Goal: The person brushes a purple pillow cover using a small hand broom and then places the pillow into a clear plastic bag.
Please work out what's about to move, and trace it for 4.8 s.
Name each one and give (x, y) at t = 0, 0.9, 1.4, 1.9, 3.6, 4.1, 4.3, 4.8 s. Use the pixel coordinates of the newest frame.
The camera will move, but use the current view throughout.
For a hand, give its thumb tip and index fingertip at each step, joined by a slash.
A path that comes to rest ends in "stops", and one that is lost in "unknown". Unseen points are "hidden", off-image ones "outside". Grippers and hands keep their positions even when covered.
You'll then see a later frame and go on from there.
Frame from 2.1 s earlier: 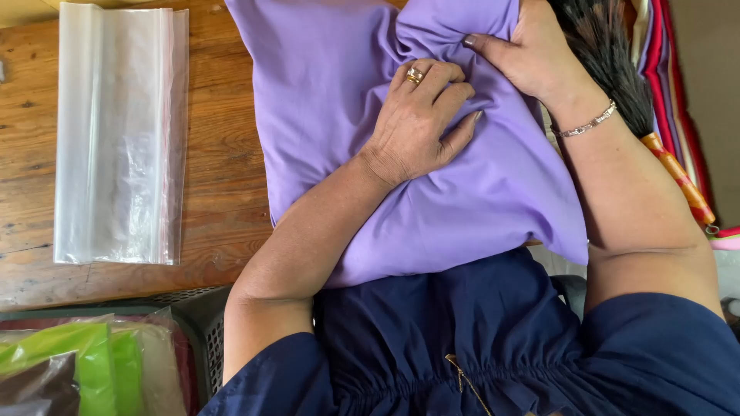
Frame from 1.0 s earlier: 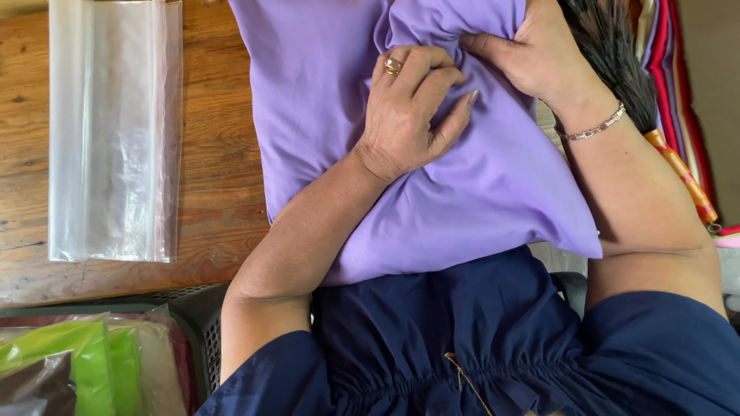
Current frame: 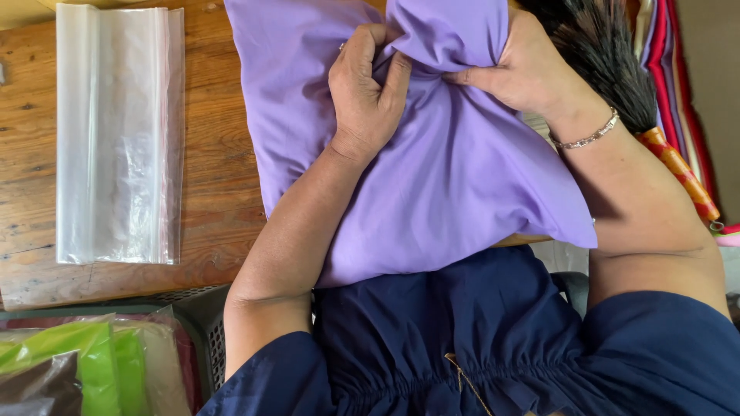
purple pillow in cover: (407, 127) (398, 146) (400, 142) (382, 128) (444, 109) (426, 105) (413, 103) (403, 93)
left hand: (401, 48)/(394, 51) (400, 35)/(404, 66) (401, 37)/(388, 68) (396, 49)/(358, 3) (366, 23)/outside (372, 98)/(366, 89) (342, 114)/(315, 113) (391, 94)/(352, 24)
right hand: (440, 76)/(447, 20) (417, 94)/(433, 75) (436, 95)/(445, 65) (431, 96)/(438, 51) (438, 130)/(459, 23) (497, 76)/(475, 68) (495, 56)/(478, 28) (456, 72)/(470, 47)

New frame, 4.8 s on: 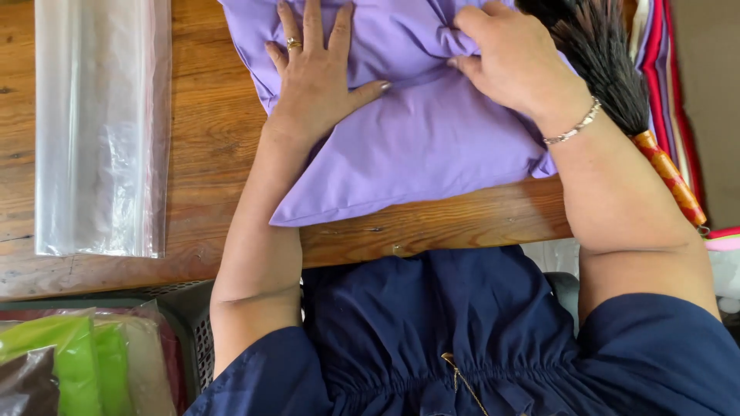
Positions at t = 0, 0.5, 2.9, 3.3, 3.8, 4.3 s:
purple pillow in cover: (399, 87) (414, 135) (427, 109) (426, 125) stops
feather duster with orange handle: (619, 92) (619, 92) (619, 92) (626, 116) (642, 318) (652, 185)
left hand: (386, 88)/(347, 13) (389, 93)/(370, 49) (370, 32)/outside (492, 223)/(486, 131) (441, 240)/(406, 158) (419, 219)/(401, 152)
right hand: (453, 67)/(468, 41) (465, 87)/(457, 34) (579, 38)/(601, 19) (615, 74)/(618, 65) (602, 164)/(589, 121) (636, 125)/(627, 95)

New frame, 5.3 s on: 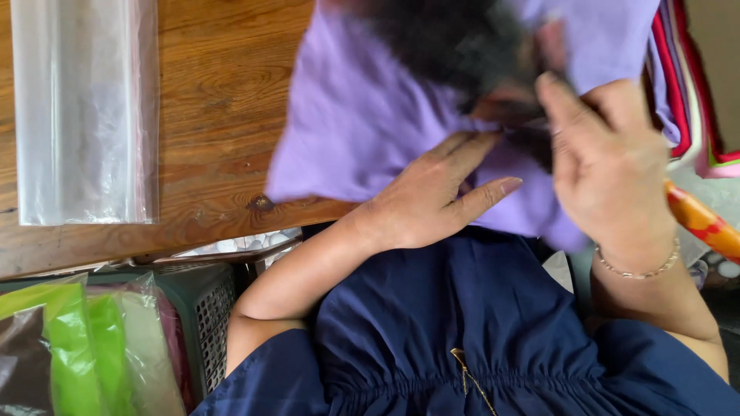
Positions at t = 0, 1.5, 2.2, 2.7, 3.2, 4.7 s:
purple pillow in cover: (457, 98) (483, 68) (445, 76) (406, 86) (399, 115) (399, 107)
feather duster with orange handle: (543, 121) (535, 106) (554, 69) (532, 87) (585, 69) (489, 42)
left hand: (504, 186)/(486, 133) (409, 146)/(383, 76) (452, 185)/(444, 171) (402, 67)/(373, 9) (399, 110)/(349, 47) outside
right hand: (580, 124)/(548, 80) (561, 109)/(541, 74) (568, 79)/(552, 43) (545, 78)/(526, 46) (608, 64)/(587, 11) (518, 44)/(488, 3)

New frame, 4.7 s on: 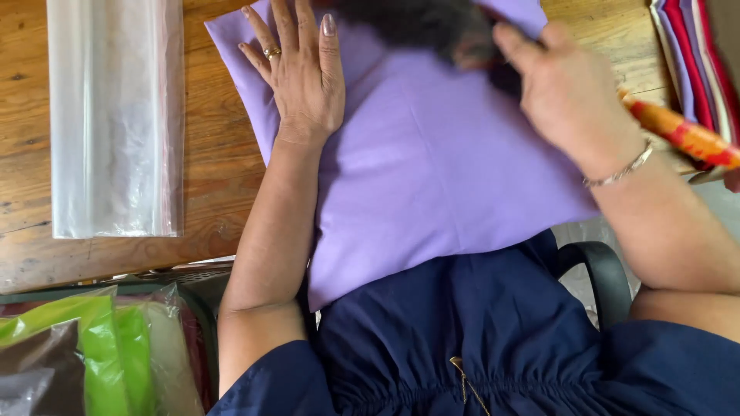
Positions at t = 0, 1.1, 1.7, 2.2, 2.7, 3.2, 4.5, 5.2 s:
purple pillow in cover: (416, 127) (416, 127) (427, 117) (424, 103) (443, 94) stops
feather duster with orange handle: (509, 60) (565, 105) (562, 62) (486, 45) (676, 31) (597, 71) hidden (543, 103)
left hand: (325, 23)/(299, 6) (377, 61)/outside (296, 39)/(284, 55) (358, 80)/(314, 59) (384, 69)/(344, 10) (369, 62)/(328, 9) (408, 125)/(391, 106) (409, 114)/(380, 53)
right hand: (538, 61)/(507, 21) (588, 118)/(569, 88) (610, 78)/(608, 53) (519, 68)/(489, 16) (680, 45)/outside (604, 87)/(604, 42) unknown

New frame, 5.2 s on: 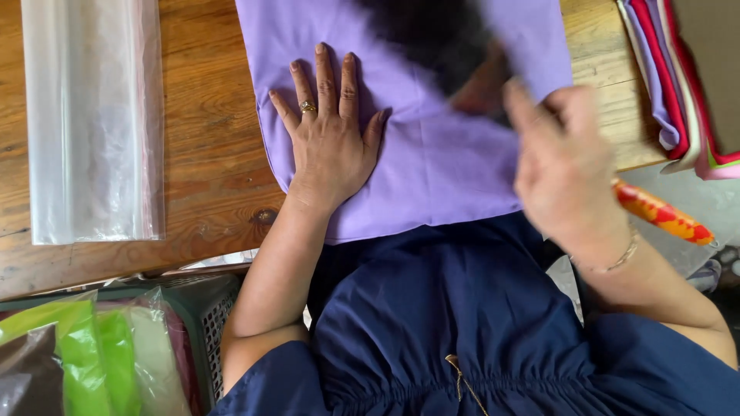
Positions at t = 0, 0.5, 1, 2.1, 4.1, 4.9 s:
feather duster with orange handle: (509, 102) (603, 67) (567, 88) (508, 125) (605, 38) (559, 59)
left hand: (384, 115)/(353, 57) (375, 115)/(331, 58) (390, 127)/(324, 56) (389, 130)/(345, 72) (218, 99)/(247, 86) (397, 152)/(376, 113)
right hand: (548, 137)/(518, 87) (624, 87)/(616, 46) (599, 114)/(580, 80) (552, 145)/(527, 107) (638, 10)/outside (594, 100)/(576, 58)

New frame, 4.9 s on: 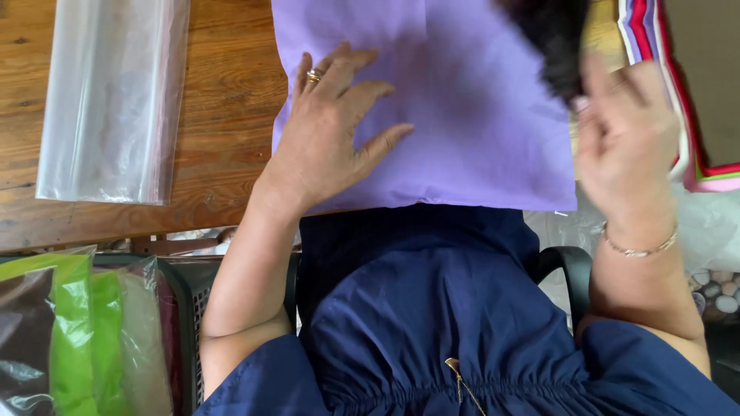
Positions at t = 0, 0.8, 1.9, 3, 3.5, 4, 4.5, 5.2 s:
purple pillow in cover: (425, 75) (427, 79) (423, 52) (411, 71) stops
feather duster with orange handle: (561, 64) (499, 108) (512, 58) (490, 125) (625, 77) (534, 42) (575, 58) (633, 79)
left hand: (408, 134)/(391, 96) (430, 145)/(425, 95) (423, 136)/(409, 124) (405, 178)/(382, 172) (410, 73)/(376, 8) (438, 101)/(411, 37) (437, 101)/(409, 30) (397, 52)/(347, 0)
right hand: (590, 103)/(576, 62) (544, 101)/(515, 86) (544, 65)/(522, 48) (540, 138)/(514, 116) (645, 101)/(640, 73) (569, 42)/(546, 31) unknown

